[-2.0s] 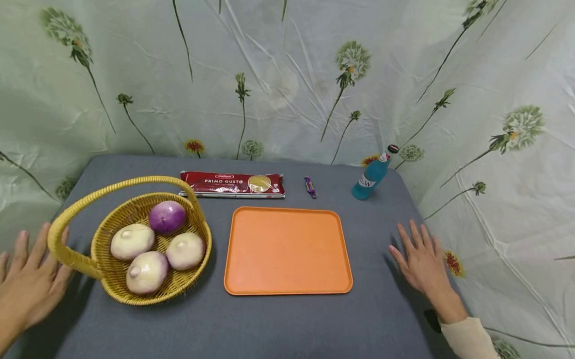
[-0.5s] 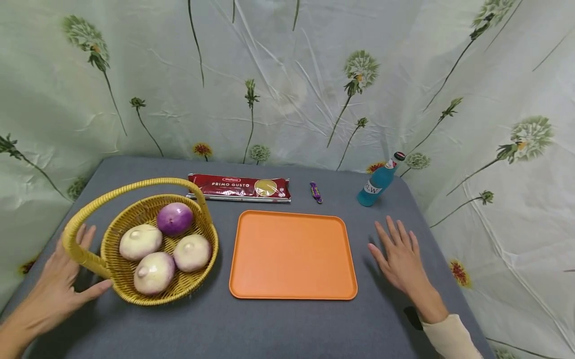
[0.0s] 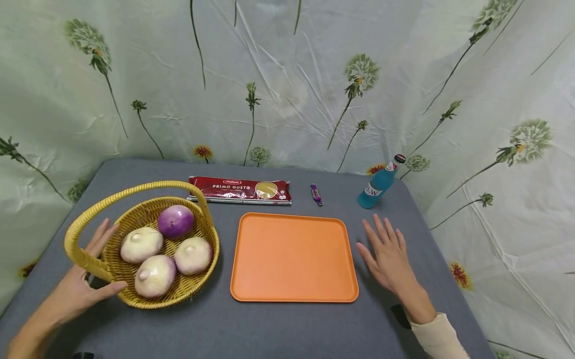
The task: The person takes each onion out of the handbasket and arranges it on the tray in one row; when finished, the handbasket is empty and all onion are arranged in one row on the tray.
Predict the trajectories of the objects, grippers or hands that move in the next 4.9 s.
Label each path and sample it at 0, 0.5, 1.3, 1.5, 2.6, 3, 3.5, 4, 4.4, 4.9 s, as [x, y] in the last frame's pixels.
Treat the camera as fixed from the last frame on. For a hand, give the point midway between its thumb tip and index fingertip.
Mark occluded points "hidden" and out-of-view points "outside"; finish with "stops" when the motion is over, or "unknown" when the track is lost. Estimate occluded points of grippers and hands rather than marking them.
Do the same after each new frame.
left hand: [118, 256] [126, 259] stops
right hand: [359, 235] [343, 234] [309, 235] [300, 235] [227, 247] [204, 254] [187, 250] [181, 259] stops

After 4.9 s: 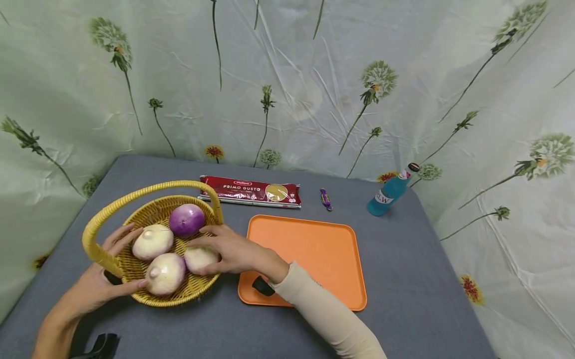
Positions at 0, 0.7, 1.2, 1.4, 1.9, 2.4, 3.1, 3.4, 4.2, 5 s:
white and purple peeled onion: [202, 257] [202, 258] [203, 257] [202, 257] [202, 257] [201, 258] [201, 258] [206, 254] [235, 234] [260, 219]
right hand: [189, 261] [188, 261] [188, 260] [188, 260] [188, 260] [189, 261] [190, 261] [195, 257] [228, 238] [253, 220]

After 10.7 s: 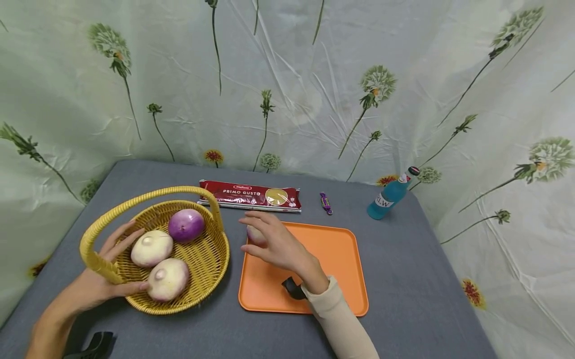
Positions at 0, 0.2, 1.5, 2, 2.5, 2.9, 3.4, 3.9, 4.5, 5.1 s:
right hand: [237, 236] [234, 238] [198, 266] [181, 278] [169, 279] [160, 280] [160, 276] [160, 279] [158, 284] [157, 285]

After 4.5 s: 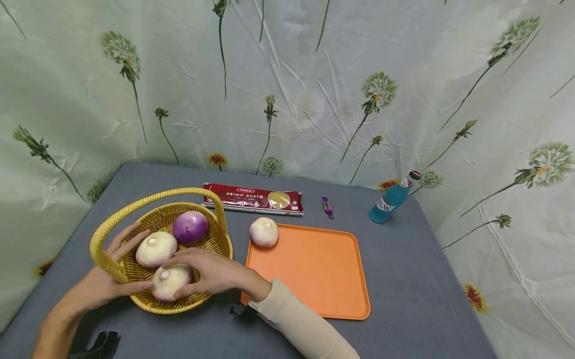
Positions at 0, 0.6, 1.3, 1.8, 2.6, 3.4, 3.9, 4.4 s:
white and purple peeled onion: [172, 280] [172, 280] [170, 284] [175, 280] [180, 268] [190, 264] [200, 261] [213, 256]
right hand: [163, 284] [161, 284] [162, 284] [165, 283] [173, 268] [184, 266] [196, 263] [209, 257]

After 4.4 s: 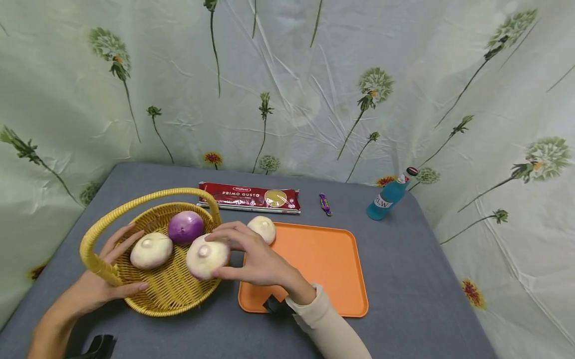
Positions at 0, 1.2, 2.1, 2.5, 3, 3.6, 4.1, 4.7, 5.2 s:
white and purple peeled onion: [208, 257] [251, 237] [273, 225] [281, 222] [288, 220] [292, 220] [292, 224] [292, 228] [292, 230]
right hand: [204, 259] [247, 238] [272, 224] [281, 220] [287, 219] [291, 219] [290, 224] stops

